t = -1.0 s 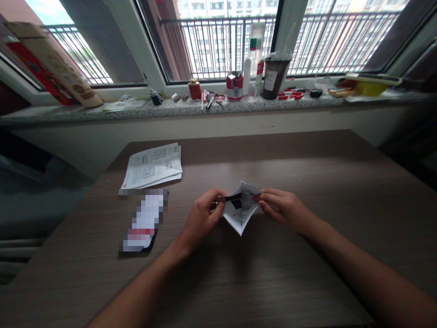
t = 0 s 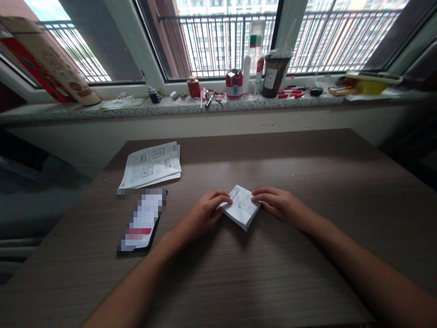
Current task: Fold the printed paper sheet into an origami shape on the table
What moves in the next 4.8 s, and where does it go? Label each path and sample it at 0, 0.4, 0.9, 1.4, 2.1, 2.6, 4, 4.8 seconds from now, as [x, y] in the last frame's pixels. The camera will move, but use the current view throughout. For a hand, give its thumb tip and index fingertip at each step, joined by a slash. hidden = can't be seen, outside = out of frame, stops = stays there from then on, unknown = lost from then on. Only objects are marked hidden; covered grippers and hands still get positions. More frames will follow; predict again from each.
folded printed paper sheet: [241, 206] [242, 207] [245, 206] [249, 207] [249, 206] [250, 200] [249, 197] [238, 203]
left hand: [222, 208]/[234, 205] [223, 216]/[238, 207] [239, 224]/[244, 208] [243, 229]/[249, 211] [243, 230]/[250, 211] [246, 230]/[247, 207] [244, 225]/[248, 208] [234, 215]/[238, 197]
right hand: [262, 204]/[252, 203] [263, 207]/[252, 207] [254, 209]/[246, 196] [251, 209]/[242, 192] [249, 211]/[243, 188] [253, 205]/[248, 181] [255, 213]/[247, 192] [255, 216]/[241, 204]

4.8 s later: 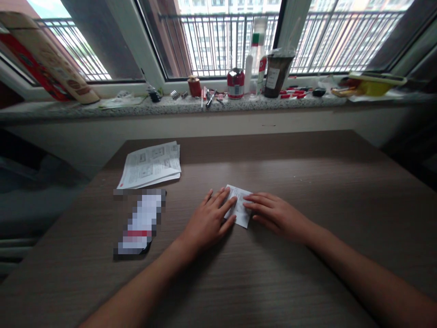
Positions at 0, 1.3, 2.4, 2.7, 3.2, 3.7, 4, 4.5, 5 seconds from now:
folded printed paper sheet: [238, 205] [240, 203] [250, 212] stops
left hand: [234, 217]/[238, 199] [239, 221]/[243, 205] [249, 255]/[256, 235] [251, 260]/[259, 240] [253, 258]/[263, 232] [252, 257]/[261, 231] [253, 255]/[261, 230] [251, 250]/[261, 230] [249, 240]/[262, 229]
right hand: [256, 219]/[242, 207] [262, 217]/[252, 211] [258, 201]/[258, 202] stops

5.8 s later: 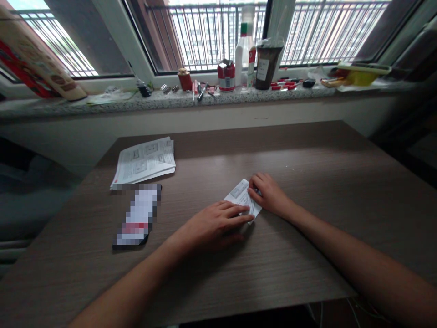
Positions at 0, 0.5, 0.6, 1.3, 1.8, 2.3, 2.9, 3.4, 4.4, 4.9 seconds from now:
left hand: [242, 238]/[255, 221] [242, 239]/[255, 220] [242, 239]/[255, 220] [245, 237]/[255, 217] [245, 239]/[255, 217] [241, 246]/[255, 225] [246, 247]/[255, 215] [245, 245]/[255, 213] [244, 245]/[254, 221] [243, 250]/[255, 225]
right hand: [250, 189]/[251, 190] [250, 189]/[250, 190] [250, 189]/[250, 190] [250, 189]/[251, 190] [250, 189]/[251, 190] [250, 189]/[251, 190] [250, 189]/[252, 191] [264, 228]/[249, 213] [266, 211]/[255, 195] [265, 218]/[252, 200]

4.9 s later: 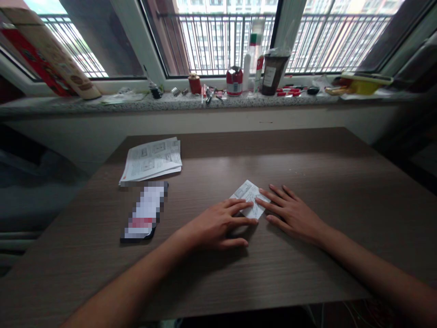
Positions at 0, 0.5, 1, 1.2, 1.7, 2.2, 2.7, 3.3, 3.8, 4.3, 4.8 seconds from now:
right hand: [269, 219]/[257, 201] [269, 228]/[256, 211] [268, 218]/[258, 196] [267, 213]/[257, 195] [258, 208]/[249, 192] [265, 206]/[255, 194] [262, 214]/[251, 202] [260, 218]/[252, 203] [260, 220]/[251, 205] [259, 222]/[249, 209] [257, 226]/[244, 218]

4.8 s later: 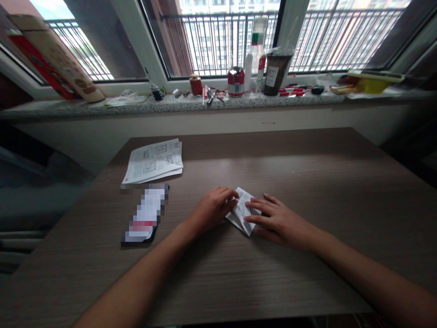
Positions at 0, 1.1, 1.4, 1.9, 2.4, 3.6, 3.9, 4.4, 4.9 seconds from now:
left hand: [236, 201]/[237, 201] [235, 213]/[242, 207] [237, 222]/[248, 211] [238, 228]/[249, 212] [241, 231]/[253, 212] unknown
right hand: [259, 231]/[246, 222] [262, 229]/[245, 221] [265, 230]/[248, 220] [267, 238]/[250, 228] [266, 233]/[252, 219] [262, 216]/[250, 204] [261, 211]/[249, 204] [261, 212]/[249, 206] [260, 212]/[247, 203]

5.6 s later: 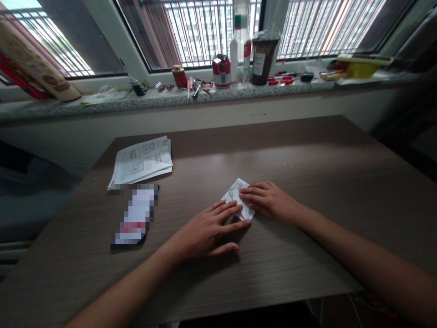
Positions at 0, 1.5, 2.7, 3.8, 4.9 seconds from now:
left hand: [237, 248]/[250, 224] [237, 252]/[249, 224] [230, 225]/[237, 202] [231, 228]/[238, 206] [236, 239]/[246, 220]
right hand: [251, 206]/[239, 197] [249, 212]/[238, 201] [247, 222]/[237, 197] [247, 222]/[236, 198] [249, 214]/[238, 199]

